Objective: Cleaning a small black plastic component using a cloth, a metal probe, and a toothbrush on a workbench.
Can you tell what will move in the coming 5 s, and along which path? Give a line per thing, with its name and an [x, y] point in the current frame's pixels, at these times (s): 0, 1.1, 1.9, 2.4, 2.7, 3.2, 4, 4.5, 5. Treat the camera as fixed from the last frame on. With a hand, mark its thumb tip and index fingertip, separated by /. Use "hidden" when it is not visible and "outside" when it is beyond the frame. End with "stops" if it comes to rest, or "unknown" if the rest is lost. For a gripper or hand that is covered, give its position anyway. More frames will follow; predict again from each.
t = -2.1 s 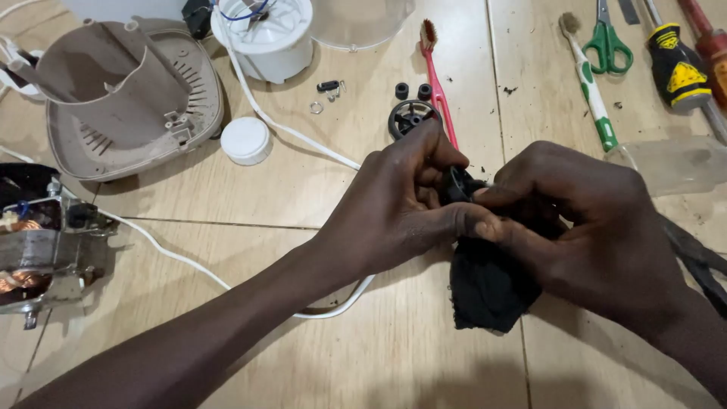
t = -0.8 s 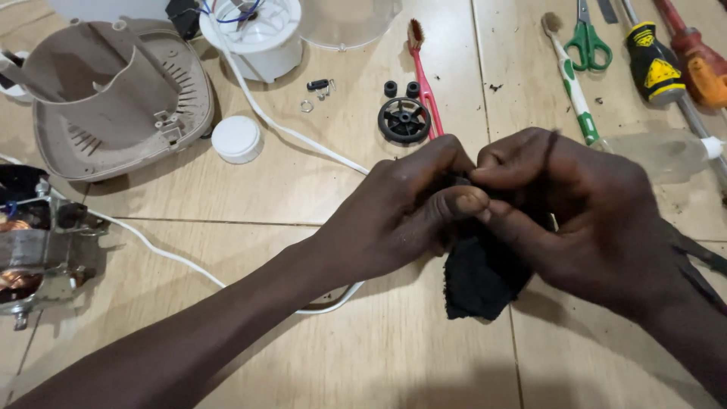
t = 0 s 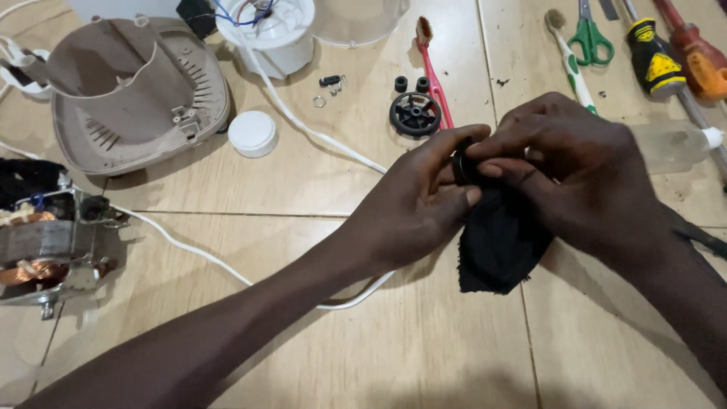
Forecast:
small black plastic disc: [465, 166] [468, 182] [480, 175] [476, 141] [470, 145] [473, 146] [470, 146] [473, 157] [456, 143]
black cloth: [502, 236] [488, 254] [496, 244] [504, 235] [509, 226] [508, 223] [504, 222] [497, 234] [499, 227]
thin metal probe: hidden [506, 176] [536, 219] [548, 110] [585, 117] [610, 143] [604, 145] [569, 139] [540, 135]
left hand: [472, 194]/[494, 135] [480, 219]/[487, 143] [481, 189]/[467, 203] [477, 144]/[491, 123] [465, 146]/[479, 134] [480, 163]/[489, 147] [475, 160]/[488, 120] [486, 161]/[496, 161] [465, 152]/[475, 120]
right hand: [485, 164]/[477, 144] [490, 175]/[499, 179] [487, 170]/[500, 164] [507, 180]/[507, 176] [530, 169]/[528, 157] [625, 82]/[574, 144] [556, 126]/[535, 144] [507, 173]/[499, 169] [580, 148]/[553, 152]

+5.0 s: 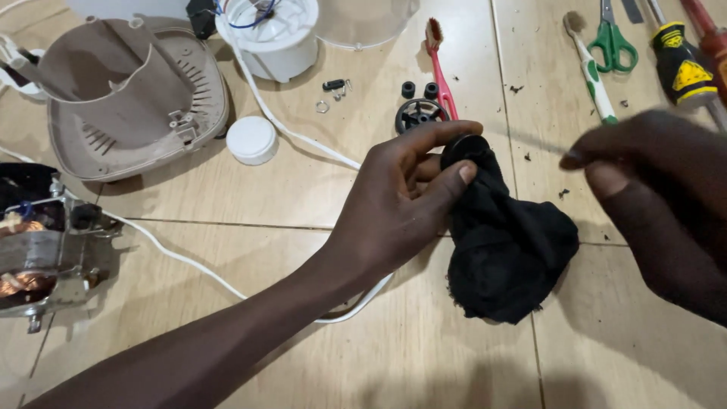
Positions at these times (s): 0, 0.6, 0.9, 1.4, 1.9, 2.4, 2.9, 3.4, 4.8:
small black plastic disc: [465, 156] [465, 152] [472, 148] [464, 181] [457, 144] [469, 153] [475, 161] [473, 163] [485, 149]
black cloth: [509, 248] [507, 251] [509, 250] [519, 259] [519, 247] [513, 247] [515, 247] [527, 247] [536, 246]
thin metal probe: [557, 149] [554, 173] [560, 163] [526, 192] [560, 157] [544, 163] [526, 174] [534, 176] [525, 159]
left hand: [474, 166]/[485, 130] [478, 164]/[491, 124] [483, 179]/[492, 118] [451, 212]/[506, 184] [474, 159]/[486, 123] [489, 182]/[496, 130] [494, 195]/[503, 138] [497, 209]/[510, 125] [504, 174]/[513, 117]
right hand: [600, 165]/[570, 167] [570, 177]/[550, 186] [576, 182]/[552, 175] [536, 191]/[497, 199] [593, 166]/[557, 158] [573, 171]/[542, 160] [562, 187]/[531, 164] [559, 181]/[532, 188] [573, 180]/[538, 155]

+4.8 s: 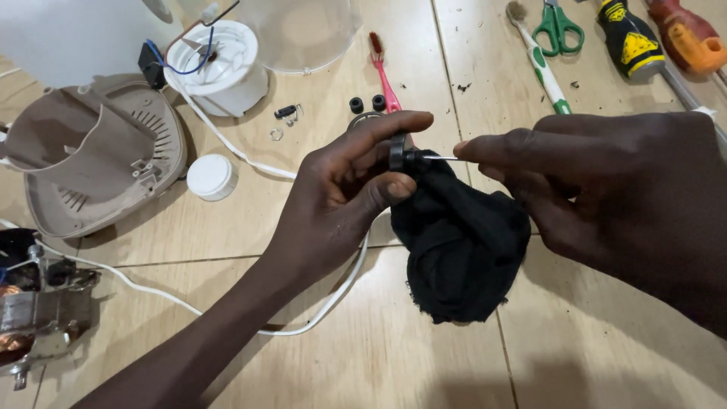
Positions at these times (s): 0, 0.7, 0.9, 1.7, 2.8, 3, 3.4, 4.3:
small black plastic disc: [400, 156] [418, 181] [416, 164] [436, 188] [433, 181] [431, 178] [428, 172] [443, 178]
black cloth: [462, 244] [468, 250] [465, 248] [482, 250] [472, 255] [477, 257] [462, 251] [477, 255]
thin metal probe: [452, 158] [459, 178] [457, 164] [465, 182] hidden hidden [454, 179] [461, 178]
left hand: [413, 179]/[428, 119] [428, 204]/[441, 148] [428, 196]/[437, 142] [442, 204]/[457, 142] [441, 212]/[443, 151] [422, 190]/[466, 191] [433, 202]/[424, 132] [459, 254]/[437, 114]
right hand: [502, 172]/[462, 152] [483, 186]/[456, 183] [510, 177]/[477, 155] [504, 175]/[479, 186] [503, 180]/[459, 175] [471, 196]/[447, 193] [482, 178]/[454, 160] [498, 188]/[467, 182]

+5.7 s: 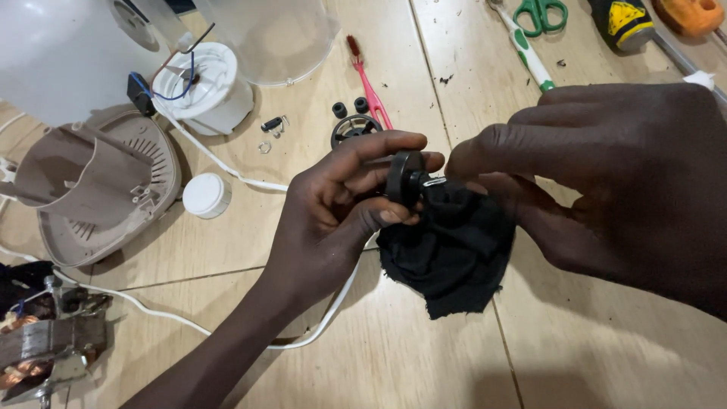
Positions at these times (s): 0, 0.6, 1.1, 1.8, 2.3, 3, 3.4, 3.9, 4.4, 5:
small black plastic disc: [406, 180] [418, 191] [418, 212] [407, 188] [406, 185] [376, 158] [392, 172] [394, 201] [401, 187] [396, 188]
black cloth: [446, 248] [448, 250] [454, 249] [439, 257] [443, 248] [431, 237] [438, 237] [437, 243] [433, 265] [456, 241]
thin metal probe: [436, 181] [434, 188] hidden hidden hidden hidden hidden hidden [439, 196] [515, 120]
left hand: [406, 203]/[420, 139] [420, 209]/[429, 156] [407, 202]/[435, 170] [403, 205]/[414, 141] [405, 198]/[417, 154] [337, 166]/[396, 112] [362, 177]/[407, 130] [383, 197]/[420, 162] [383, 191]/[420, 158] [395, 210]/[403, 153]
right hand: [498, 186]/[452, 169] [520, 204]/[479, 205] [471, 215]/[470, 227] [455, 199]/[437, 194] [453, 172]/[449, 179] [454, 158]/[461, 154] [458, 157]/[453, 127] [426, 171]/[442, 157] [418, 199]/[405, 198] [463, 156]/[469, 133]

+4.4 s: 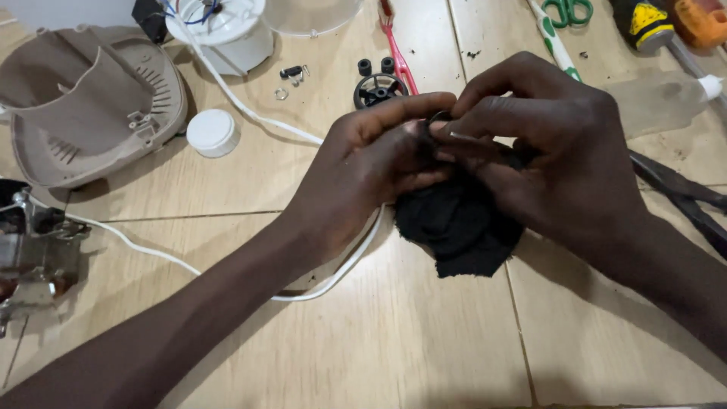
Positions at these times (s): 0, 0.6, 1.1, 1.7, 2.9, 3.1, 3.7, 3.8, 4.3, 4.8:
small black plastic disc: [438, 128] [437, 126] [447, 158] [406, 108] [412, 124] [413, 125] [435, 122] [438, 126] [433, 126] [427, 123]
black cloth: [460, 214] [485, 193] [477, 208] [467, 205] [472, 209] [467, 202] [469, 200] [473, 203] [481, 201] [478, 194]
thin metal probe: [477, 141] [570, 64] [499, 93] [490, 90] [523, 61] outside [538, 71] [536, 81] [570, 80] outside
left hand: [424, 125]/[459, 103] [436, 144]/[445, 93] [443, 169]/[455, 133] [393, 82]/[441, 91] [441, 143]/[444, 108] [443, 132]/[441, 129] [450, 139]/[476, 106] [451, 151]/[474, 94] [445, 120]/[459, 124] [444, 110]/[454, 125]
right hand: [453, 145]/[443, 139] [508, 100]/[518, 77] [459, 113]/[473, 120] [477, 112]/[484, 119] [486, 84]/[481, 94] [480, 47]/[473, 62] [485, 78]/[475, 84] [469, 106]/[467, 97] [514, 54]/[466, 93] outside/[583, 30]

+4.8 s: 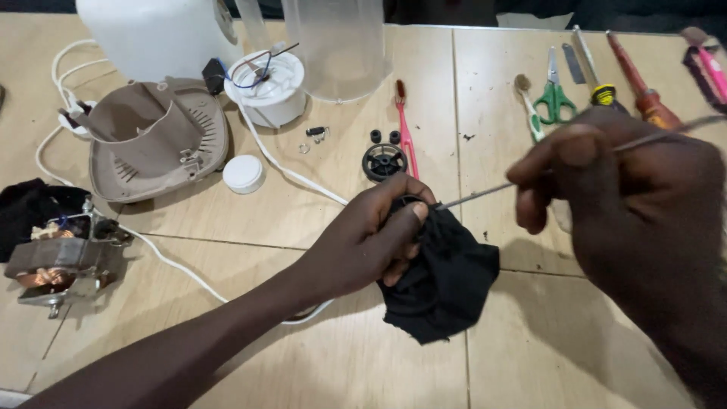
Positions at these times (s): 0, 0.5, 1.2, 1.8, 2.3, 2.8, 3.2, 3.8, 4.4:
thin metal probe: [574, 162] [537, 180] [542, 187] [546, 193] [540, 238] [537, 225] [531, 258] [535, 267] [558, 194]
left hand: [422, 206]/[432, 215] [419, 210]/[431, 217] [431, 246]/[434, 220] [436, 238]/[443, 225] [430, 233]/[432, 222] [427, 236]/[432, 220] [430, 235]/[432, 222] [433, 238]/[432, 222] [442, 251]/[443, 218]
right hand: [570, 121]/[521, 176] [454, 211]/[464, 211] [457, 227]/[455, 225] [453, 217]/[476, 217] [440, 232]/[465, 243] [441, 228]/[463, 232] [448, 239]/[440, 239] [436, 239]/[440, 244] [445, 228]/[476, 242]

